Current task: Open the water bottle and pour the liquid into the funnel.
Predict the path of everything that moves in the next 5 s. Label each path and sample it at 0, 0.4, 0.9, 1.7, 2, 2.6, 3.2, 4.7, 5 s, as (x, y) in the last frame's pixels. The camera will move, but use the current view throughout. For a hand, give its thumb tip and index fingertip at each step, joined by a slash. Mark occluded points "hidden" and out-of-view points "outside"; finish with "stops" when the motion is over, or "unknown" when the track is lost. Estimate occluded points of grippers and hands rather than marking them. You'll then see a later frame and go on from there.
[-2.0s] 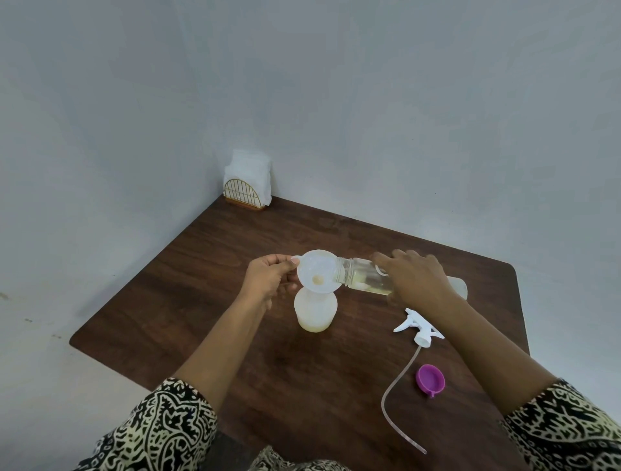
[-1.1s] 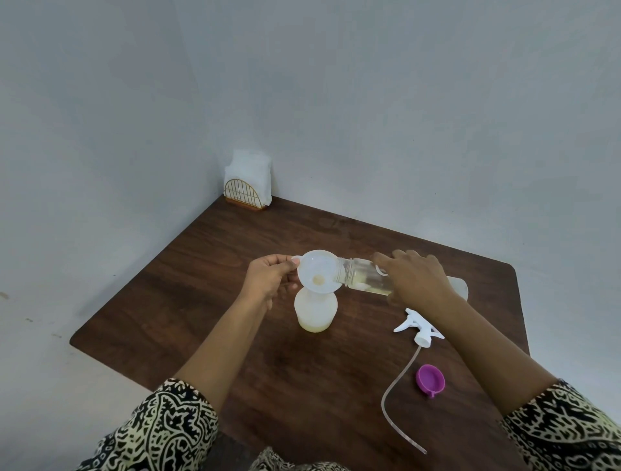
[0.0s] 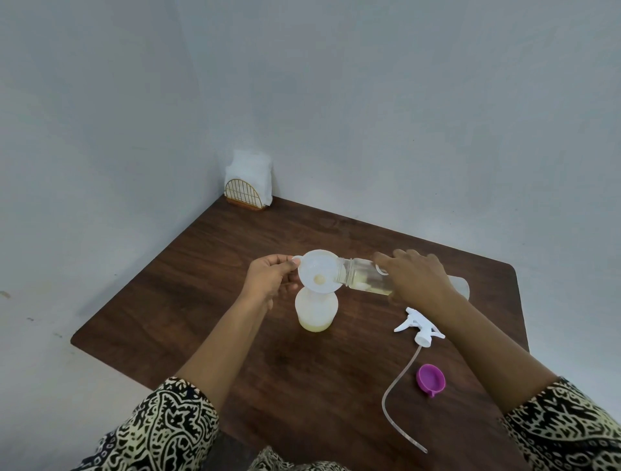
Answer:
clear plastic water bottle: (391, 279) (391, 278) (391, 278) (391, 278) (392, 278) (387, 294) (379, 310) (392, 273) (389, 284)
right hand: (385, 285)/(373, 251) (384, 285)/(373, 250) (388, 286)/(374, 252) (387, 286)/(375, 252) (387, 286)/(375, 253) (378, 305)/(380, 275) (362, 327)/(371, 293) (386, 286)/(376, 256) (382, 296)/(378, 268)

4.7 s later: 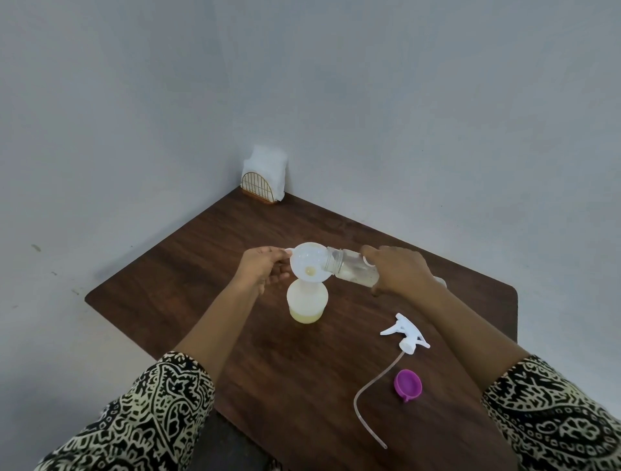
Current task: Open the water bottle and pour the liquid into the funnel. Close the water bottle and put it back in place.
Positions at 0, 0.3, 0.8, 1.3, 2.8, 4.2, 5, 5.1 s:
clear plastic water bottle: (377, 274) (374, 284) (379, 277) (378, 280) (317, 258) (311, 340) (235, 271) (232, 263)
purple bottle cap: (408, 385) (408, 385) (408, 385) (408, 385) (408, 385) (373, 272) (235, 212) (230, 204)
left hand: (290, 252)/(291, 253) (290, 252)/(290, 254) (289, 253)/(289, 254) (289, 253)/(290, 253) (342, 253)/(332, 227) (338, 348)/(328, 310) (258, 262)/(249, 238) (257, 253)/(246, 232)
right hand: (370, 285)/(365, 256) (366, 294)/(366, 267) (370, 288)/(365, 256) (369, 292)/(365, 261) (301, 272)/(325, 236) (373, 276)/(368, 258) (230, 193)/(223, 202) (225, 182)/(224, 183)

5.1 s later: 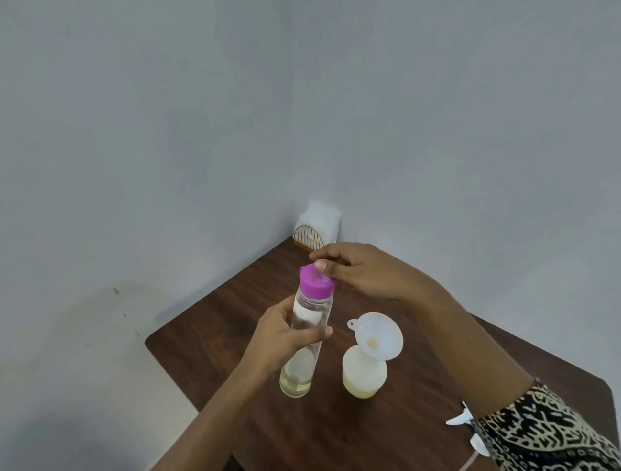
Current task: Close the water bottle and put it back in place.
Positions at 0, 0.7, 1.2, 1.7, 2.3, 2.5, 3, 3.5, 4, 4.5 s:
clear plastic water bottle: (307, 336) (289, 310) (280, 291) (279, 286) (294, 279) (295, 276) (327, 257) (355, 240) (357, 236) (360, 234)
purple bottle cap: (316, 281) (297, 258) (291, 249) (289, 242) (296, 235) (303, 241) (326, 233) (356, 220) (358, 215) (363, 212)
left hand: (333, 329)/(320, 303) (320, 313)/(316, 292) (313, 294)/(308, 273) (312, 287)/(304, 269) (328, 278)/(314, 264) (323, 276)/(310, 261) (341, 263)/(330, 248) (362, 247)/(351, 233) (363, 244)/(349, 226) (339, 313)/(343, 286)
right hand: (314, 260)/(308, 257) (297, 271)/(297, 258) (286, 221)/(309, 247) (284, 252)/(284, 241) (285, 230)/(303, 237) (313, 233)/(317, 222) (382, 373)/(399, 347) (380, 372)/(401, 342) (382, 373)/(402, 343) (390, 361)/(397, 350)

